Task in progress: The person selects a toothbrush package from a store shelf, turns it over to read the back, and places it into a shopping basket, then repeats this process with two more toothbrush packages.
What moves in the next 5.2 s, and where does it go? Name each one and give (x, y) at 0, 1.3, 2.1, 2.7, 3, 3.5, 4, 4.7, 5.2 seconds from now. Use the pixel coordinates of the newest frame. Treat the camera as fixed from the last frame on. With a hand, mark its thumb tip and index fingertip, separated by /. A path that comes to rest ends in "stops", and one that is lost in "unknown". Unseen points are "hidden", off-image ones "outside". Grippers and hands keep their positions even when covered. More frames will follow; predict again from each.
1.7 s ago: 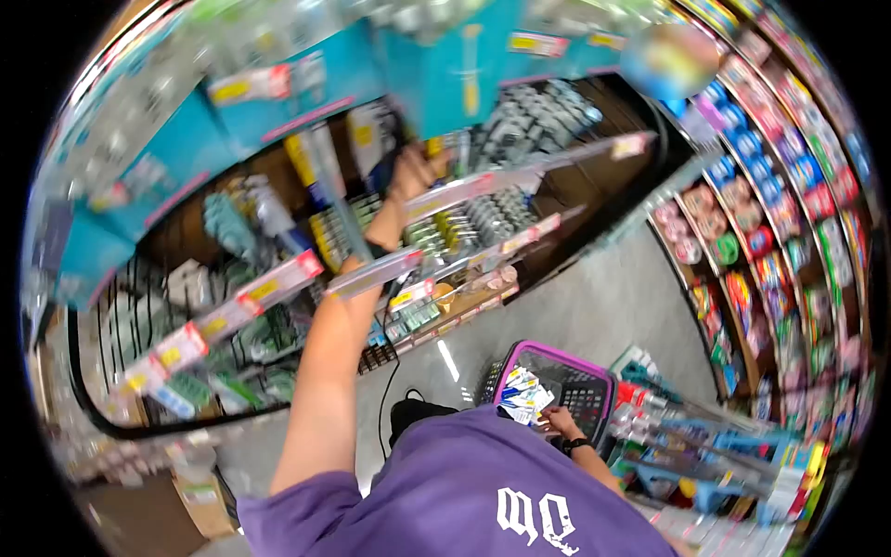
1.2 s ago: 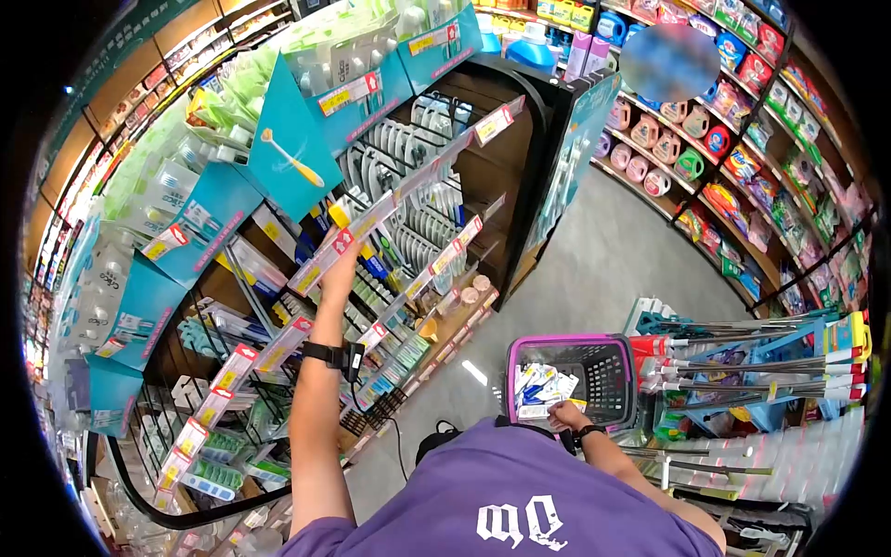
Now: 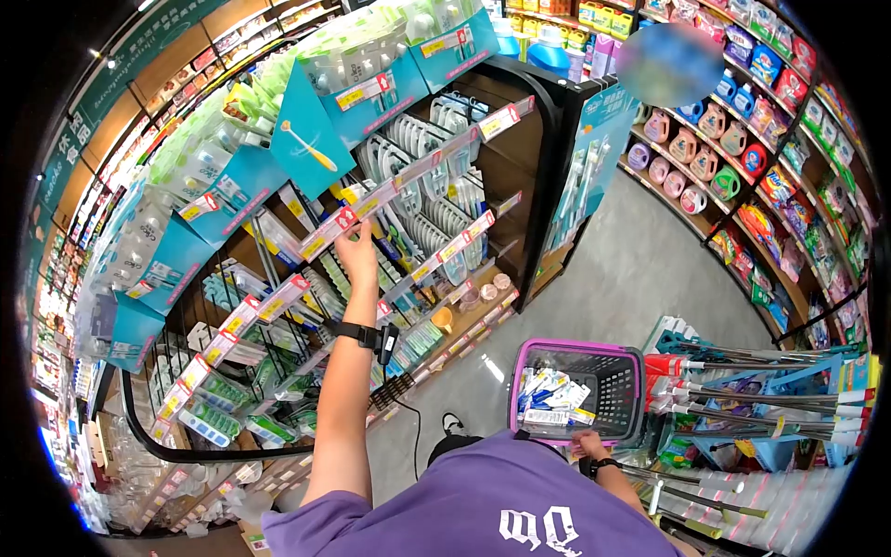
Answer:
yellow and white twin toothbrush pack: (361, 213) (452, 303) (588, 353) (616, 355) (606, 353) (611, 351) (585, 365) (488, 390) (435, 413)
left hand: (364, 220)/(354, 221) (430, 285)/(432, 283) (585, 360)/(588, 348) (608, 390)/(607, 387) (588, 383)/(585, 380) (605, 378)/(599, 376) (586, 388)/(581, 390) (477, 411)/(478, 409) (436, 432)/(439, 429)
right hand: (577, 439)/(571, 436) (574, 418)/(570, 421) (594, 400)/(584, 394) (620, 401)/(609, 394) (603, 409)/(593, 406) (601, 408)/(591, 406) (577, 405)/(567, 400) (484, 426)/(482, 417) (448, 435)/(446, 434)

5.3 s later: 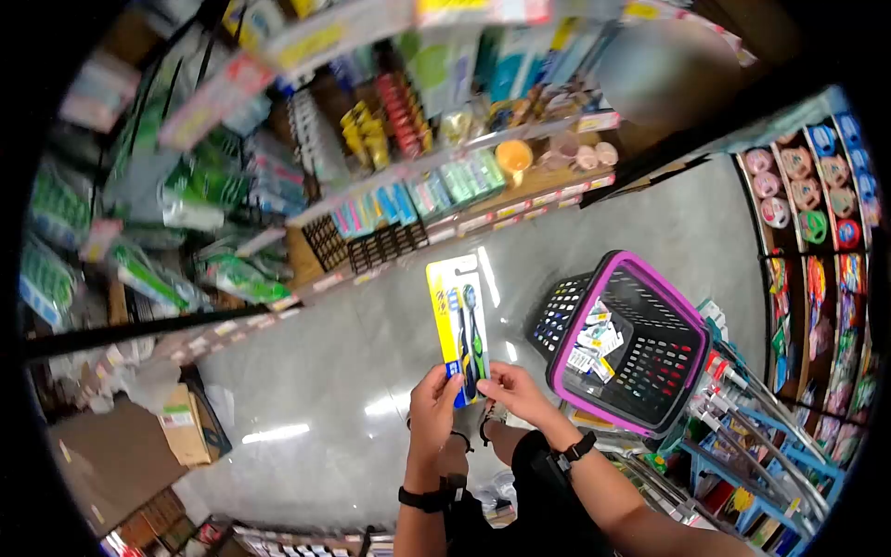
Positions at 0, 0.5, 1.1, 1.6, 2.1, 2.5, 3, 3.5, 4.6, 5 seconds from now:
yellow and white twin toothbrush pack: (458, 329) (397, 333) (388, 332) (377, 329) (368, 327) (371, 327) (370, 326) (379, 320) (374, 314) (379, 324)
left hand: (459, 377)/(464, 369) (396, 367)/(399, 361) (393, 360)/(396, 352) (383, 353)/(383, 341) (388, 355)/(374, 336) (390, 357)/(375, 337) (400, 358)/(395, 347) (404, 353)/(402, 343) stops
right hand: (477, 386)/(471, 378) (393, 350)/(392, 350) (388, 342)/(388, 344) (379, 338)/(374, 340) (371, 336)/(365, 338) (373, 337)/(366, 339) (377, 339)/(371, 338) (383, 330)/(376, 328) stops

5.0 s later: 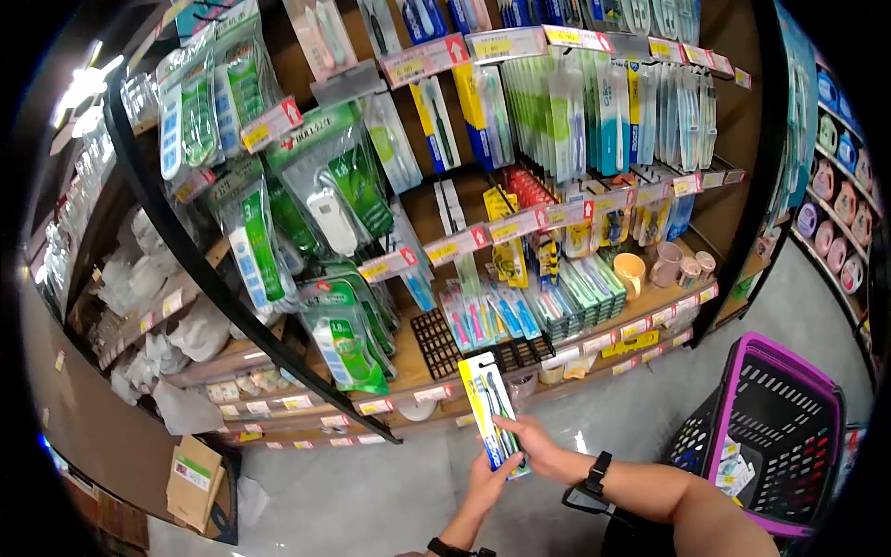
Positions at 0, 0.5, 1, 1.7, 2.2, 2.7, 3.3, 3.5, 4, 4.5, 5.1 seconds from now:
yellow and white twin toothbrush pack: (493, 415) (491, 412) (492, 412) (509, 412) (497, 413) (418, 404) (459, 402) (469, 391) (471, 382) (468, 380) (458, 380)
left hand: (518, 455)/(515, 449) (519, 450)/(515, 442) (518, 458)/(515, 448) (529, 461)/(528, 456) (522, 453)/(525, 453) (459, 433)/(455, 428) (489, 444)/(486, 438) (485, 444)/(481, 433) (465, 445)/(465, 439) (460, 446)/(460, 438) (457, 437)/(457, 428)
right hand: (495, 418)/(484, 426) (495, 415)/(486, 422) (495, 421)/(484, 430) (504, 410)/(488, 415) (492, 420)/(479, 420) (483, 449)/(479, 440) (489, 463)/(495, 469) (494, 453)/(493, 461) (489, 446)/(486, 449) (482, 447)/(481, 449) (479, 444)/(484, 445)

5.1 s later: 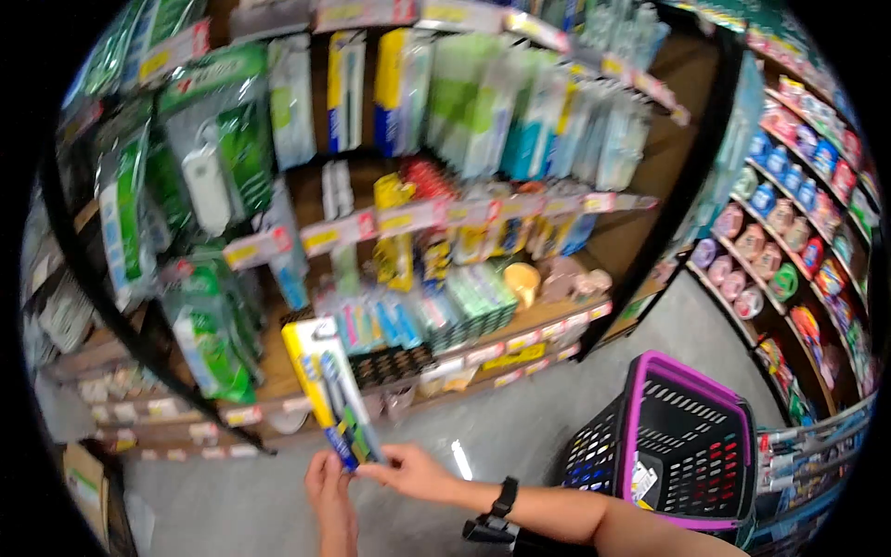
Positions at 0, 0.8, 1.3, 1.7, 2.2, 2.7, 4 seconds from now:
yellow and white twin toothbrush pack: (333, 394) (331, 427) (341, 428) (335, 428) (335, 431) (348, 433) (337, 436)
left hand: (337, 461)/(335, 449) (341, 451)/(323, 436) (352, 449)/(341, 434) (350, 451)/(336, 437) (348, 451)/(335, 436) (355, 457)/(340, 441) (351, 467)/(331, 447)
right hand: (363, 470)/(368, 470) (377, 490)/(363, 460) (382, 466)/(388, 461) (379, 466)/(384, 458) (378, 462)/(385, 456) (379, 464)/(385, 466) (371, 465)/(370, 456)

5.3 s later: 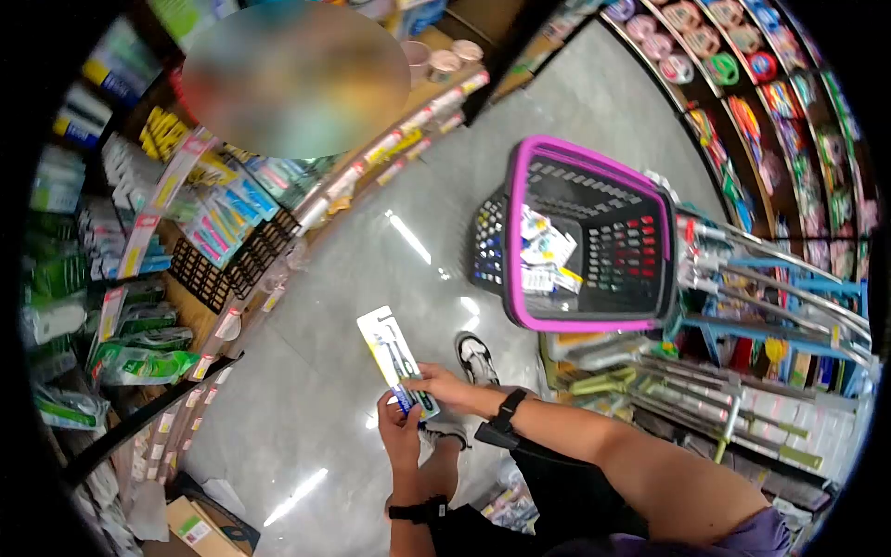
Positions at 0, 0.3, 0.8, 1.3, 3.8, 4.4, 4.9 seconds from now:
yellow and white twin toothbrush pack: (397, 365) (524, 348) (590, 254) (590, 254) hidden hidden hidden
yellow and white twin toothbrush pack: hidden hidden outside outside outside (660, 89) (702, 108)
left hand: (424, 406)/(403, 388) (461, 434)/(449, 417) (421, 504)/(418, 498) (495, 477)/(475, 441) unknown
right hand: (408, 380)/(402, 378) (540, 365)/(526, 362) (597, 366)/(589, 372) (637, 360)/(632, 364) (646, 295)/(634, 299) unknown

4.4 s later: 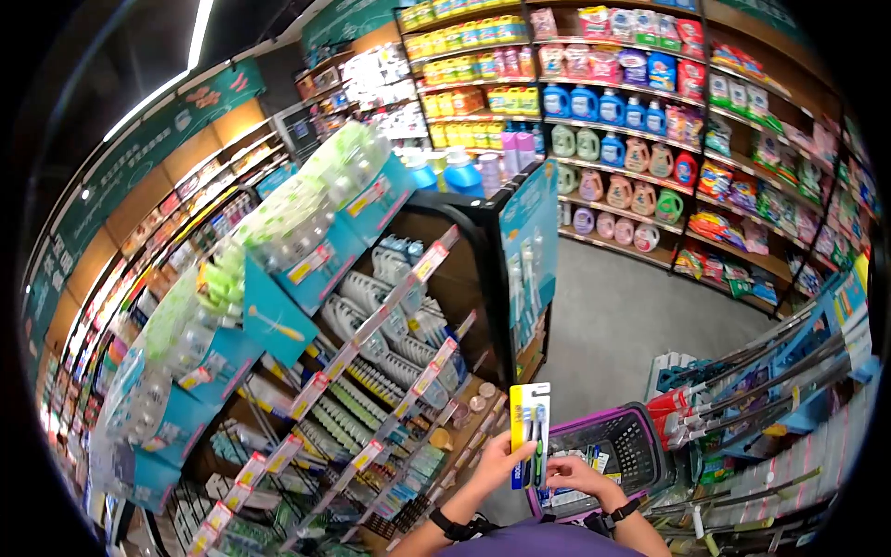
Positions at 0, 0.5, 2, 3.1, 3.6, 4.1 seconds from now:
yellow and white twin toothbrush pack: (529, 436) (550, 430) (565, 425) hidden hidden hidden
left hand: (531, 445)/(533, 436) (527, 461)/(531, 445) (527, 477)/(531, 476) unknown

